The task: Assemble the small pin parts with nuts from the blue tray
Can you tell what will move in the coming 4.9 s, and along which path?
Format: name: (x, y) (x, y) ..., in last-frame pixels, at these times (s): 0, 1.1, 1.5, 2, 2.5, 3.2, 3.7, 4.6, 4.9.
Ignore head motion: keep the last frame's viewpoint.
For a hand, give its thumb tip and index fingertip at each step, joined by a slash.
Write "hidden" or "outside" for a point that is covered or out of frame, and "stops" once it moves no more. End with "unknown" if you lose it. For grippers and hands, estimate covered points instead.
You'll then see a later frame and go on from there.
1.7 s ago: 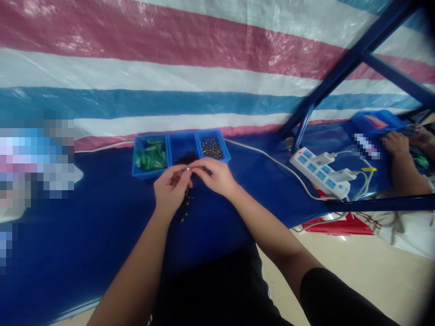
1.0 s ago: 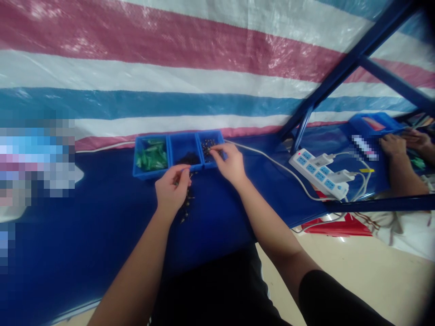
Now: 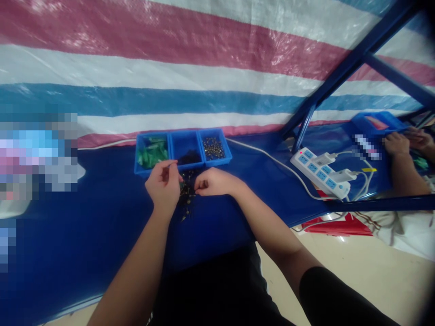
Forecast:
left hand: (175, 166)/(177, 162) (190, 171)/(190, 164) stops
right hand: (200, 194)/(197, 194) (195, 168)/(194, 167) (197, 167)/(193, 169) (196, 170)/(191, 167) (196, 168)/(192, 167) (197, 168)/(192, 169) (196, 168)/(193, 168) (197, 168)/(195, 171) (197, 168)/(195, 172)

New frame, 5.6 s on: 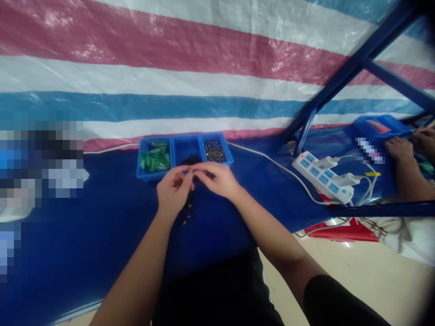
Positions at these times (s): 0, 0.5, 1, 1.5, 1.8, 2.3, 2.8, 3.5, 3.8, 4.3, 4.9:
small black and brass pin part: (191, 170) (192, 170) (192, 171) (191, 171) (192, 171) (213, 152) hidden hidden hidden hidden hidden
left hand: (191, 175)/(189, 168) (192, 176)/(190, 168) (189, 176)/(188, 171) (190, 177)/(189, 171) (190, 176)/(190, 171) (185, 173)/(186, 166) stops
right hand: (197, 174)/(190, 170) (193, 172)/(193, 169) (193, 174)/(194, 169) (193, 175)/(193, 170) (192, 177)/(190, 171) (216, 153)/(215, 150) (215, 155)/(212, 153) (202, 182)/(198, 181) (205, 182)/(201, 180) (209, 177)/(206, 176) (209, 177)/(204, 176)

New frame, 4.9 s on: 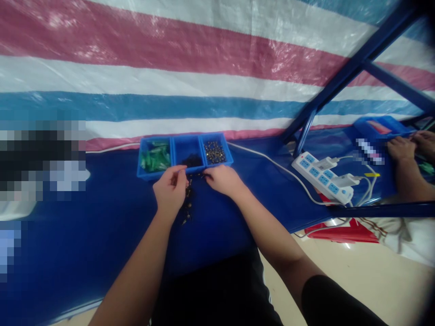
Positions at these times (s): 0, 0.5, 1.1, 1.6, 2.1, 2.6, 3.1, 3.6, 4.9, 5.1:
left hand: (183, 172)/(185, 167) (194, 177)/(194, 171) (191, 175)/(191, 170) (190, 174)/(190, 172) (191, 175)/(189, 167) (190, 175)/(190, 172) (190, 174)/(190, 172) (190, 175)/(189, 169) (191, 176)/(190, 171) (191, 177)/(191, 173)
right hand: (209, 177)/(204, 176) (201, 176)/(199, 174) (198, 177)/(194, 170) (197, 176)/(192, 171) (197, 174)/(193, 169) (195, 176)/(190, 170) (195, 176)/(190, 170) (195, 176)/(191, 171) (196, 174)/(192, 170) (194, 178)/(191, 171)

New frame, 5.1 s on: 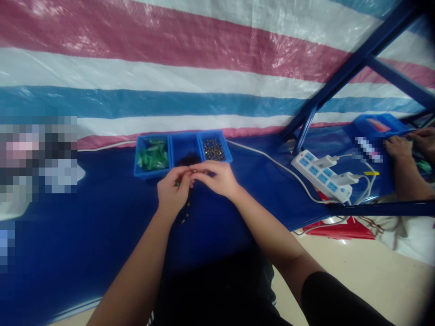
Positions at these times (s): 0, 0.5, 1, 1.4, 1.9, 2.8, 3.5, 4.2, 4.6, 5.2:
small black and brass pin part: (193, 171) (192, 172) (192, 171) (194, 169) (192, 169) (202, 159) hidden hidden hidden hidden
left hand: (190, 175)/(190, 171) (187, 173)/(191, 172) (190, 173)/(191, 168) (189, 173)/(189, 167) (191, 175)/(191, 170) (190, 173)/(192, 167) (186, 171)/(190, 169) (184, 169)/(187, 168) stops
right hand: (193, 176)/(190, 170) (192, 176)/(189, 170) (192, 176)/(190, 170) (192, 174)/(192, 168) (194, 171)/(191, 169) (206, 160)/(202, 159) (223, 147)/(222, 145) (204, 181)/(199, 176) (201, 180)/(191, 175) (201, 179)/(193, 177)

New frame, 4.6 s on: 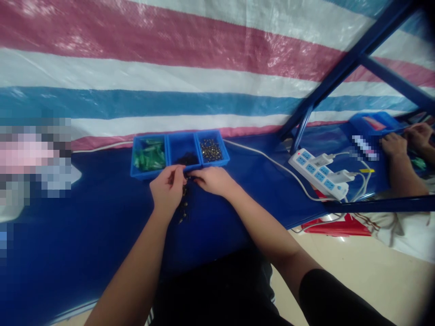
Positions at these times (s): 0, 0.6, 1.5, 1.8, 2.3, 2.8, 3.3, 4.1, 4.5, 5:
pile of small black and brass parts: (184, 198) (184, 198) (184, 198) (184, 198) (182, 203) (182, 196) (185, 183) (191, 181) stops
left hand: (179, 170)/(183, 168) (179, 169)/(183, 167) (179, 169)/(183, 167) (178, 169)/(182, 167) (171, 168)/(176, 166) (172, 168)/(177, 166) (171, 168)/(176, 166) (187, 173)/(185, 168) stops
right hand: (198, 179)/(188, 175) (198, 179)/(190, 177) (197, 187)/(190, 186) (196, 234)/(193, 201) (196, 218)/(192, 201) (189, 219)/(183, 219) (192, 192)/(187, 192) (190, 170)/(186, 169) stops

